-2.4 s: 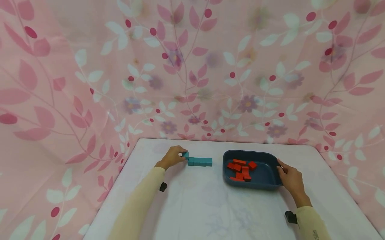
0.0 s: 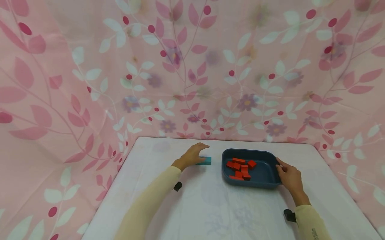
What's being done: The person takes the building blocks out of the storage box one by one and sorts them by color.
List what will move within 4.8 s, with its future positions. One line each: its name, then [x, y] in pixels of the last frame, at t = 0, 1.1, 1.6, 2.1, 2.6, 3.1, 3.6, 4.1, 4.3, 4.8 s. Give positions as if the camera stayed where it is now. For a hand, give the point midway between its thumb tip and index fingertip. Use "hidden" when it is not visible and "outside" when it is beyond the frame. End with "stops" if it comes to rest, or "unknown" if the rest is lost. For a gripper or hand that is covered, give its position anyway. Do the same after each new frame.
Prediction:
red cube block: [236, 167] [236, 167] [238, 166] [238, 168] [237, 163] [227, 156] [214, 160] [207, 169] [207, 172] [208, 175]
left hand: [207, 153] [239, 167] [239, 170] [238, 169] [239, 165] [228, 156] [215, 160] [208, 169] [207, 171] [208, 175]

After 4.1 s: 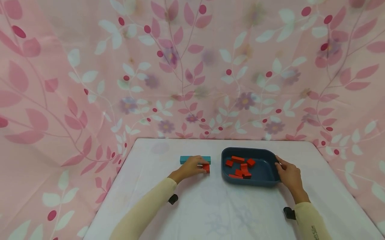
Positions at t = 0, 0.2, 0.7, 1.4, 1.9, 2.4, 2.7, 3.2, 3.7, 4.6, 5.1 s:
red cube block: [206, 169] [206, 172] [207, 174] [207, 179] stops
red cube block: [239, 173] [239, 173] [239, 173] [239, 173] [239, 173] [239, 173] [239, 173] [240, 172] [239, 172] [226, 163] [204, 167]
left hand: [207, 169] [206, 171] [207, 175] [208, 180] [208, 180] [229, 165] [239, 167] [240, 174] [239, 172] [225, 162] [205, 166]

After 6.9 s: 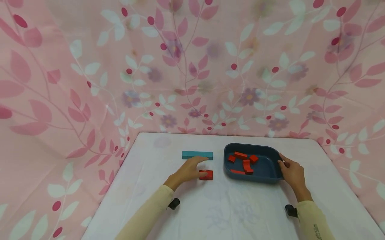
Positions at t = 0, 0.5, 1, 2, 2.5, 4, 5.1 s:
red arch block: [248, 167] [248, 167] [248, 167] [249, 167] [250, 165] [207, 162] [194, 172]
left hand: [206, 167] [238, 164] [253, 166] [251, 169] [252, 166] [210, 162] [196, 172]

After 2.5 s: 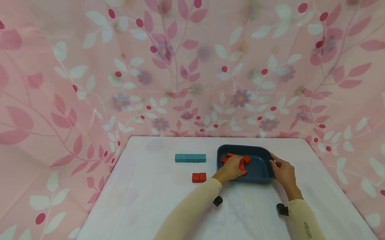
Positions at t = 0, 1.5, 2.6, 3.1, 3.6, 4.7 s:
red arch block: [242, 166] [200, 164] [187, 174] stops
left hand: [244, 167] [203, 164] [189, 175] [191, 177] [193, 176] [227, 170]

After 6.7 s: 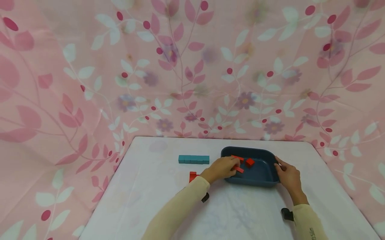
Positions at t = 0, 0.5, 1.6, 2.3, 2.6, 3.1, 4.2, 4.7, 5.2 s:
long red rectangular block: [238, 169] [236, 167] [200, 159] [182, 169] [181, 174] [182, 178] stops
left hand: [237, 170] [236, 170] [199, 162] [181, 171] [180, 175] [181, 178] [182, 178] [198, 164] [223, 157]

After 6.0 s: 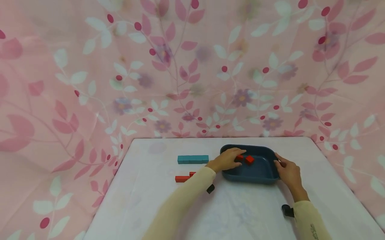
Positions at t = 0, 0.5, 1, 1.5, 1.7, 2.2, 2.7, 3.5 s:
long red rectangular block: [239, 157] [239, 160] [242, 170] [243, 166] [243, 162] [236, 157] [209, 155] [169, 163]
left hand: [243, 159] [238, 162] [243, 172] [244, 169] [244, 164] [237, 159] [210, 157] [171, 165]

